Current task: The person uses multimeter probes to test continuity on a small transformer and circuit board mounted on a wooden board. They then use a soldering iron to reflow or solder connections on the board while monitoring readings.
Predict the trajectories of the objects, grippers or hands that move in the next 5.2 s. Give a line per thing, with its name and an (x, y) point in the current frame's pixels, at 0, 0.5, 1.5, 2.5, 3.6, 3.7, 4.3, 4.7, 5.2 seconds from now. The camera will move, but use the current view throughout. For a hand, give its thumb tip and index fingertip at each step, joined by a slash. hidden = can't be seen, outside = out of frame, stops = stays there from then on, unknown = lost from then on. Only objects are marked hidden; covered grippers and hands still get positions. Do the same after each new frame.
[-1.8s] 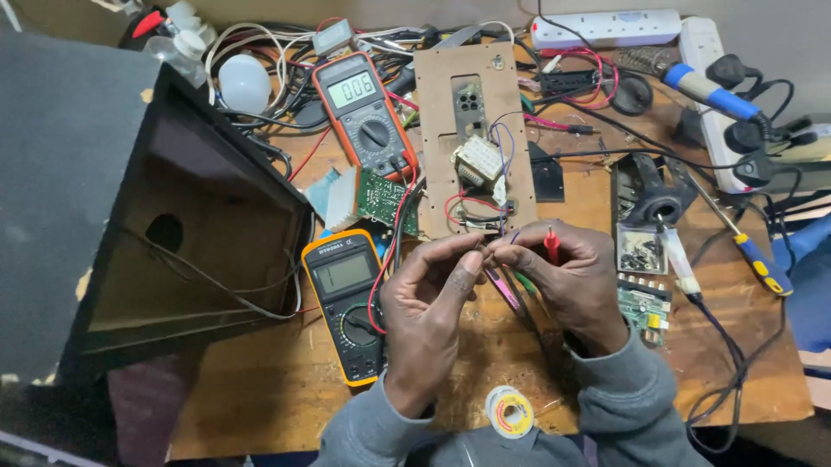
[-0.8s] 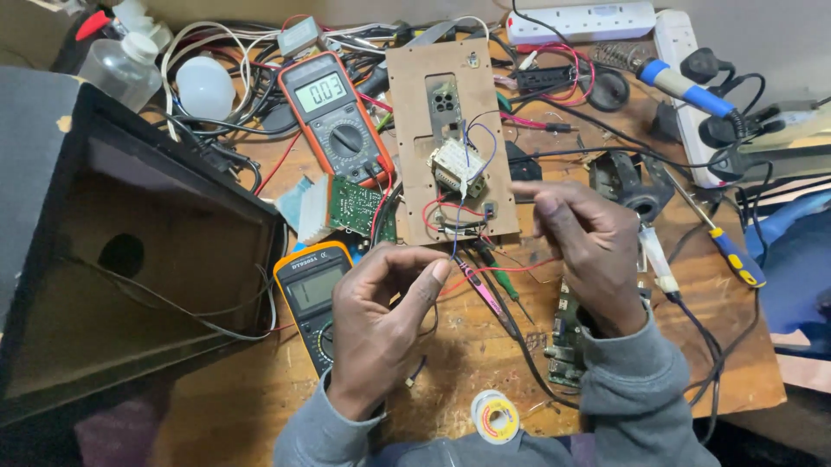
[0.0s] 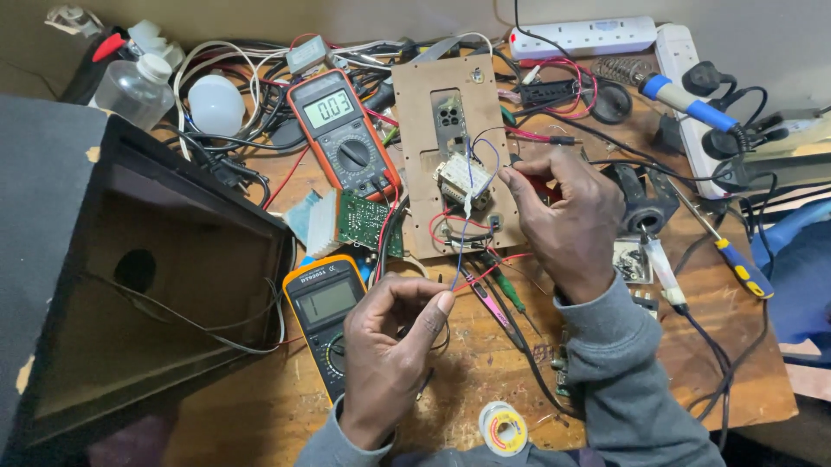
red multimeter probe: (541, 188) (538, 187) (554, 185) (560, 197) hidden hidden hidden hidden (555, 163)
black multimeter probe: (404, 322) (400, 326) (394, 328) (365, 315) hidden hidden hidden hidden hidden
left hand: (449, 296)/(444, 301) (446, 300)/(443, 303) (435, 303)/(433, 305) (397, 294)/(393, 291) (375, 286)/(382, 296) stops
right hand: (504, 168)/(522, 174) (502, 168)/(516, 172) (515, 169)/(538, 170) (532, 173)/(552, 192) (547, 171)/(563, 181) (544, 168)/(557, 175) (456, 206)/(455, 150) (470, 212)/(453, 146) (512, 157)/(526, 158)

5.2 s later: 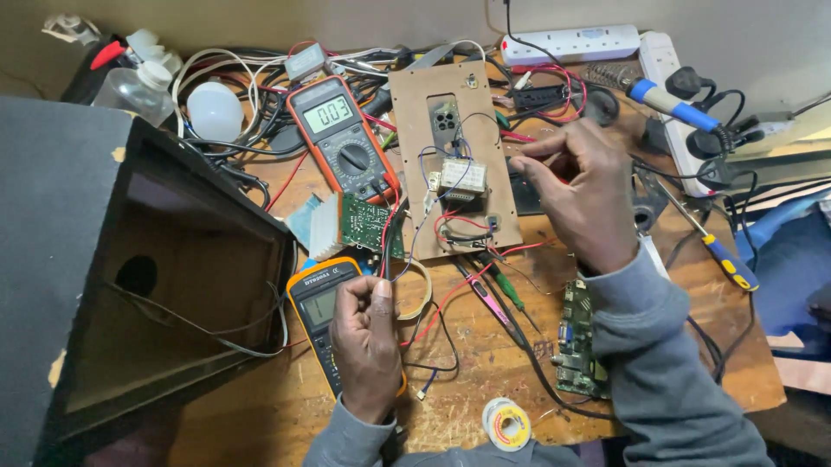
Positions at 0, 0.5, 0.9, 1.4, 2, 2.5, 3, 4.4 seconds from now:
red multimeter probe: (554, 162) (528, 163) (541, 164) hidden hidden hidden hidden hidden
left hand: (381, 286)/(388, 294) (378, 289)/(385, 297) (381, 289)/(386, 297) (382, 289)/(387, 295) (382, 288)/(387, 296) (388, 252)/(398, 253) (410, 164)/(414, 166) (429, 177)/(432, 181)
right hand: (512, 157)/(527, 158) (493, 146)/(510, 157) (507, 146)/(527, 162) (502, 146)/(523, 165) (500, 146)/(520, 163) (507, 152)/(519, 147) (524, 171)/(539, 168) (514, 168)/(516, 169)

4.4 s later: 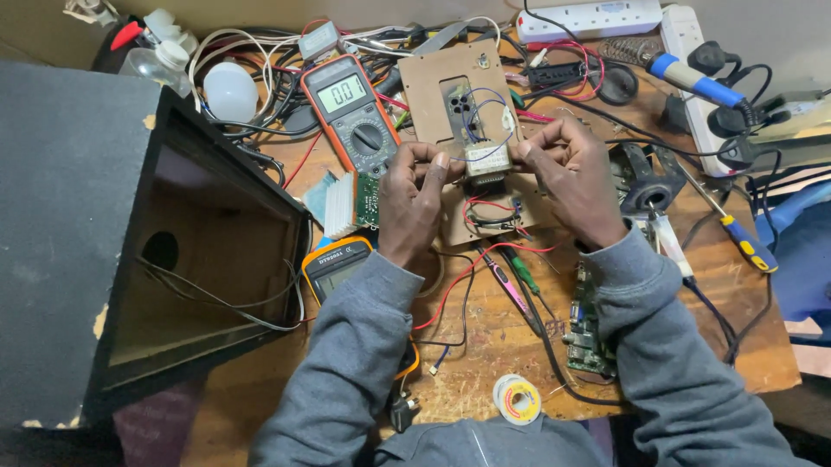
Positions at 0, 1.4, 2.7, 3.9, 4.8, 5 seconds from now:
small transformer with wires: (486, 162) (493, 175) stops
black multimeter probe: hidden hidden hidden hidden (429, 206) (411, 241)
left hand: (443, 155)/(446, 159) (443, 153)/(446, 160) (452, 156)/(452, 160) (440, 153)/(441, 158) (419, 175)/(424, 170) (393, 211)/(396, 207)
right hand: (529, 146)/(531, 147) (534, 150)/(538, 149) (540, 154)/(540, 156) (537, 151)/(541, 155) (584, 174)/(602, 180) (574, 195)/(593, 201)

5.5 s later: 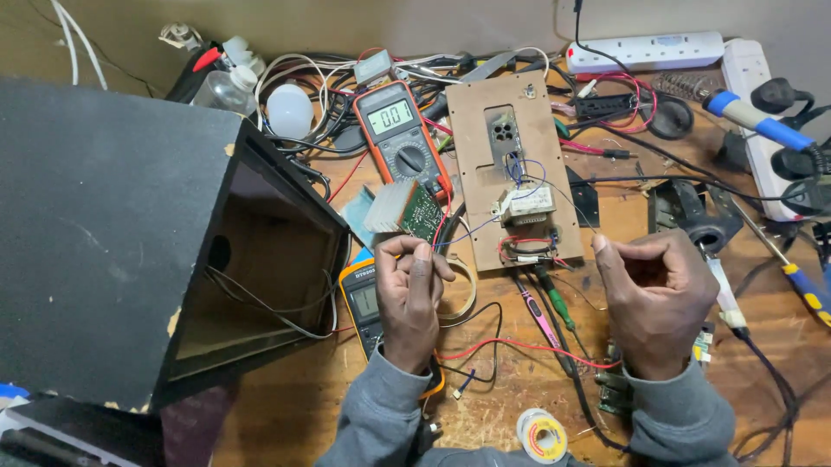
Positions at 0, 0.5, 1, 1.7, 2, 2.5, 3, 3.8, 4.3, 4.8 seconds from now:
wooden speaker back panel: (512, 169) (512, 169) (512, 170) (513, 179) (519, 194) (521, 204) (521, 204) (523, 200) (522, 202) (517, 198)
small transformer with wires: (526, 204) (527, 206) (527, 207) (525, 213) (528, 229) (528, 249) (527, 249) (526, 246) (540, 245) (534, 250)
red multimeter probe: hidden hidden (619, 243) (601, 278) (601, 296) (606, 315) (602, 316) (603, 316) (599, 304) (605, 292)
left hand: (423, 249)/(423, 251) (416, 250)/(418, 253) (431, 247)/(433, 246) (487, 260)/(469, 235) (494, 274)/(469, 246) (516, 316)/(513, 299) (518, 312)/(510, 292) (516, 303)/(518, 295) (546, 269)/(518, 225) (543, 301)/(512, 257)
right hand: (603, 235)/(620, 259) (626, 199)/(647, 220) (581, 232)/(584, 223) (578, 246)/(574, 233) (584, 263)/(581, 250) (590, 277)/(591, 272) (591, 280)/(588, 264) (590, 277)/(588, 265) (585, 278)/(584, 267) (588, 287)/(588, 268)

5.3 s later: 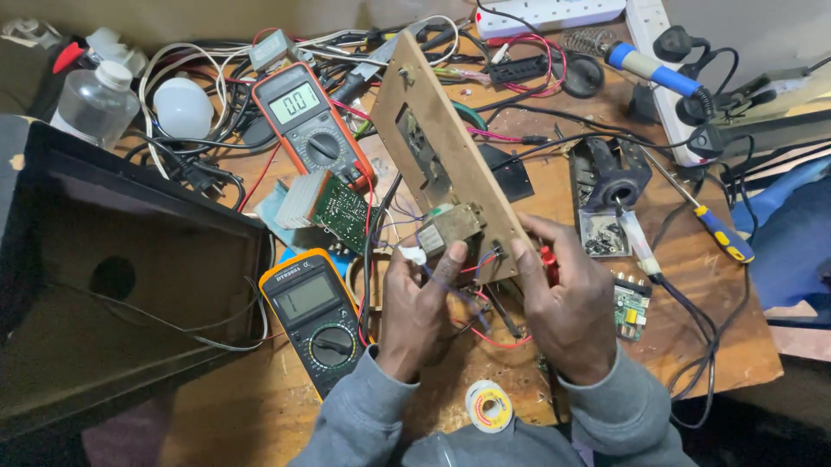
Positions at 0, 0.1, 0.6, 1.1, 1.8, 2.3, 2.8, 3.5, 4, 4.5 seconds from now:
wooden speaker back panel: (448, 162) (443, 163) (409, 191) (407, 203) (407, 204) (415, 201) (415, 197) (464, 175) (451, 177) (442, 161)
small transformer with wires: (447, 230) (436, 238) (418, 250) (410, 258) (404, 256) (411, 257) (407, 253) (408, 224) (447, 191) (438, 184)
red multimeter probe: (549, 261) (535, 273) (519, 300) (518, 304) hidden hidden hidden hidden (533, 283) hidden
left hand: (476, 242)/(451, 227) (443, 240)/(435, 241) (403, 246)/(421, 234) (388, 248)/(418, 242) (377, 246)/(412, 237) (377, 238)/(423, 246) (376, 245)/(419, 242) (409, 209)/(406, 211) (468, 191)/(423, 190) (431, 214)/(410, 197)
right hand: (526, 240)/(525, 213) (502, 258)/(509, 230) (453, 306)/(472, 262) (465, 313)/(484, 271) (644, 288)/(631, 317) (495, 265)/(478, 260) (485, 267)/(479, 259) (528, 271)/(508, 255) (499, 267)/(503, 280) (496, 244)/(529, 266)

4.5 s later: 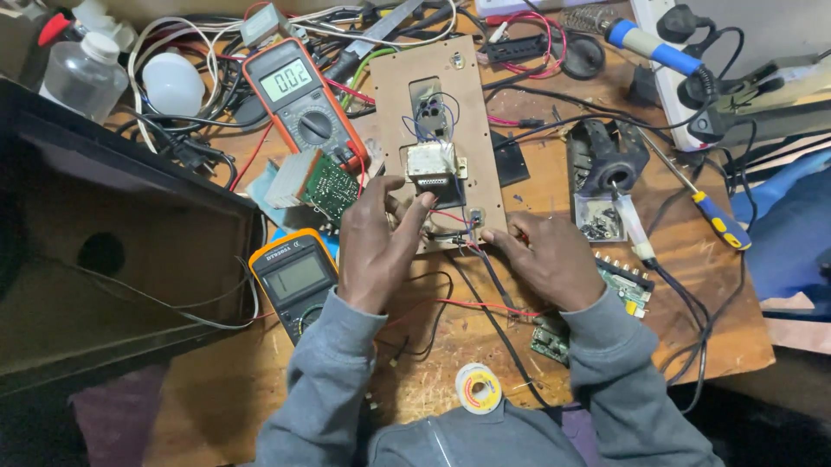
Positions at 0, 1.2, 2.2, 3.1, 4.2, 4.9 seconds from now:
red multimeter probe: hidden (530, 277) (475, 280) (519, 171) (508, 165) (517, 201)
left hand: (424, 197)/(403, 180) (401, 259)/(413, 237) (398, 254)/(403, 243) (387, 264)/(380, 255) (376, 260)/(377, 257) (374, 251)/(379, 261)
right hand: (491, 230)/(523, 252) (482, 232)/(472, 214) (417, 252)/(409, 247) (533, 171)/(496, 115) (473, 147)/(481, 152) (482, 181)/(497, 194)

